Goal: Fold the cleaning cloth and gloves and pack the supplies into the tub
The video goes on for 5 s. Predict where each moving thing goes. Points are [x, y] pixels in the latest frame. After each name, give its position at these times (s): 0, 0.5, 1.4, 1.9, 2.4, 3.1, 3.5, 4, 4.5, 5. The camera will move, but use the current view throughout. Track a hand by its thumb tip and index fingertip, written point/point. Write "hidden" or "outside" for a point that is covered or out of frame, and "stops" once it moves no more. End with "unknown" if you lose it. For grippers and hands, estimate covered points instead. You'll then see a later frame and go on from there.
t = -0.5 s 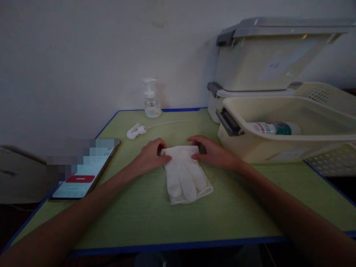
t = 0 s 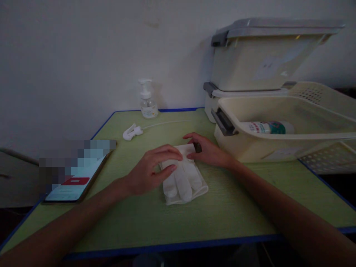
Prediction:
white disposable gloves: [182, 174] [181, 172] [180, 172] [180, 169] [180, 168] [181, 168] [179, 169] [179, 182] [181, 170] [181, 169]
left hand: [176, 164]/[184, 160] [187, 218]/[197, 178] [186, 240]/[203, 185] [183, 230]/[198, 183] [181, 234]/[198, 182] unknown
right hand: [188, 156]/[182, 140] [189, 155]/[183, 142] [188, 155]/[184, 143] [187, 151]/[185, 137] [187, 152]/[182, 141] [180, 152]/[172, 147] [183, 154]/[177, 153] [190, 184]/[183, 185] [185, 150]/[184, 151] [180, 151]/[174, 149]

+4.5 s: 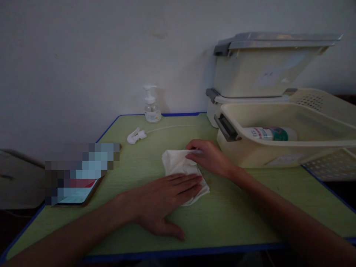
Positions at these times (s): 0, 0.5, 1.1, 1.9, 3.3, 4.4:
white disposable gloves: [184, 174] [184, 174] [183, 173] [184, 182] [183, 184] [188, 186]
left hand: [184, 244]/[204, 187] [183, 247]/[205, 189] [183, 247]/[199, 179] [184, 246]/[198, 181] [192, 221]/[189, 218] [190, 209]/[185, 214]
right hand: [188, 155]/[187, 155] [183, 155]/[177, 153] [183, 154]/[181, 153] [197, 174]/[191, 177] [199, 184]/[198, 187] [204, 205]/[200, 205]

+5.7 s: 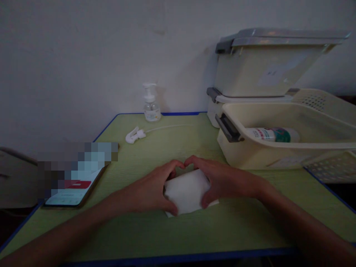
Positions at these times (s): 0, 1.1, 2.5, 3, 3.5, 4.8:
white disposable gloves: [188, 192] [184, 164] [182, 167] stops
left hand: [176, 212]/[183, 171] [175, 170]/[177, 153] [182, 190]/[185, 164] [182, 190]/[185, 164] unknown
right hand: [204, 208]/[184, 168] [193, 172]/[185, 152] [176, 186]/[181, 156] [175, 186]/[180, 156] [177, 184]/[183, 155] [188, 177]/[184, 155]

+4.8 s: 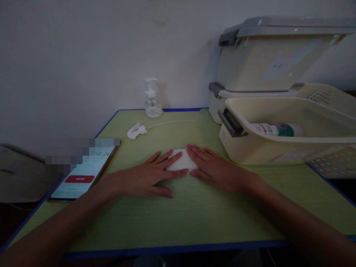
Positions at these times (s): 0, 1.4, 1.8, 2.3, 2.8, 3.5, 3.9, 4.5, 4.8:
white disposable gloves: [183, 162] [183, 161] [184, 160] [194, 150] [187, 157] [183, 157] [183, 156] [176, 150] [176, 150]
left hand: [171, 194]/[187, 171] [176, 165]/[170, 152] [181, 159]/[169, 140] [171, 140]/[173, 130] [182, 153]/[182, 149] [181, 155]/[178, 147] [180, 154]/[178, 145] [176, 149]/[174, 137] [177, 150]/[174, 137]
right hand: [190, 172]/[186, 150] [186, 177]/[185, 157] [181, 179]/[183, 157] [189, 156]/[183, 153] [188, 157]/[177, 152] [184, 157]/[182, 149] [187, 156]/[184, 151] [191, 149]/[197, 148] [185, 157]/[187, 157]

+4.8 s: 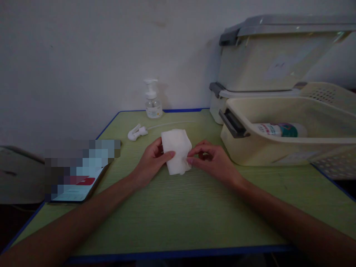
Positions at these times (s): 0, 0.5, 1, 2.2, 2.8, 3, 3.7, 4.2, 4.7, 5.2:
white disposable gloves: [176, 151] [177, 152] [178, 152] [184, 161] [183, 156] [183, 155] [188, 162] [187, 163] [187, 164] [184, 157]
left hand: [178, 151]/[175, 138] [180, 153]/[176, 138] [179, 152]/[176, 138] [182, 160]/[181, 147] [180, 156]/[175, 146] [180, 156]/[177, 145] [175, 158]/[176, 153] [173, 162]/[173, 163] [173, 161]/[177, 170] [181, 162]/[177, 146]
right hand: [186, 159]/[188, 158] [187, 159]/[190, 160] [189, 157]/[195, 157] [187, 160]/[185, 156] [189, 158]/[187, 150] [189, 159]/[186, 149] [196, 160]/[194, 151] [197, 163]/[197, 156] [200, 153]/[198, 165] [188, 159]/[197, 152]

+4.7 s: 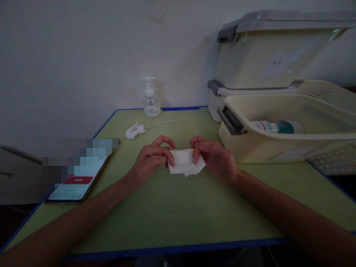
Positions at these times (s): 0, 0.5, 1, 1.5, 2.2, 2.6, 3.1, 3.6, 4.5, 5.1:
white disposable gloves: [185, 161] [182, 154] [184, 151] [183, 148] [182, 150] [176, 160] [176, 164] [174, 164] [184, 144] [180, 145]
left hand: [171, 158]/[175, 167] [179, 159]/[175, 144] [181, 162]/[180, 158] [180, 159]/[179, 153] [180, 162]/[179, 147] [180, 155]/[177, 158] [178, 153]/[172, 158] [179, 147]/[171, 157] [176, 151]/[175, 144] [170, 150]/[170, 149]
right hand: [198, 150]/[197, 162] [186, 156]/[195, 150] [188, 153]/[198, 143] [185, 159]/[189, 138] [188, 160]/[190, 146] [181, 169]/[182, 158] [177, 164]/[183, 157] [182, 154]/[186, 157] [193, 139]/[196, 142] [190, 142]/[195, 145]

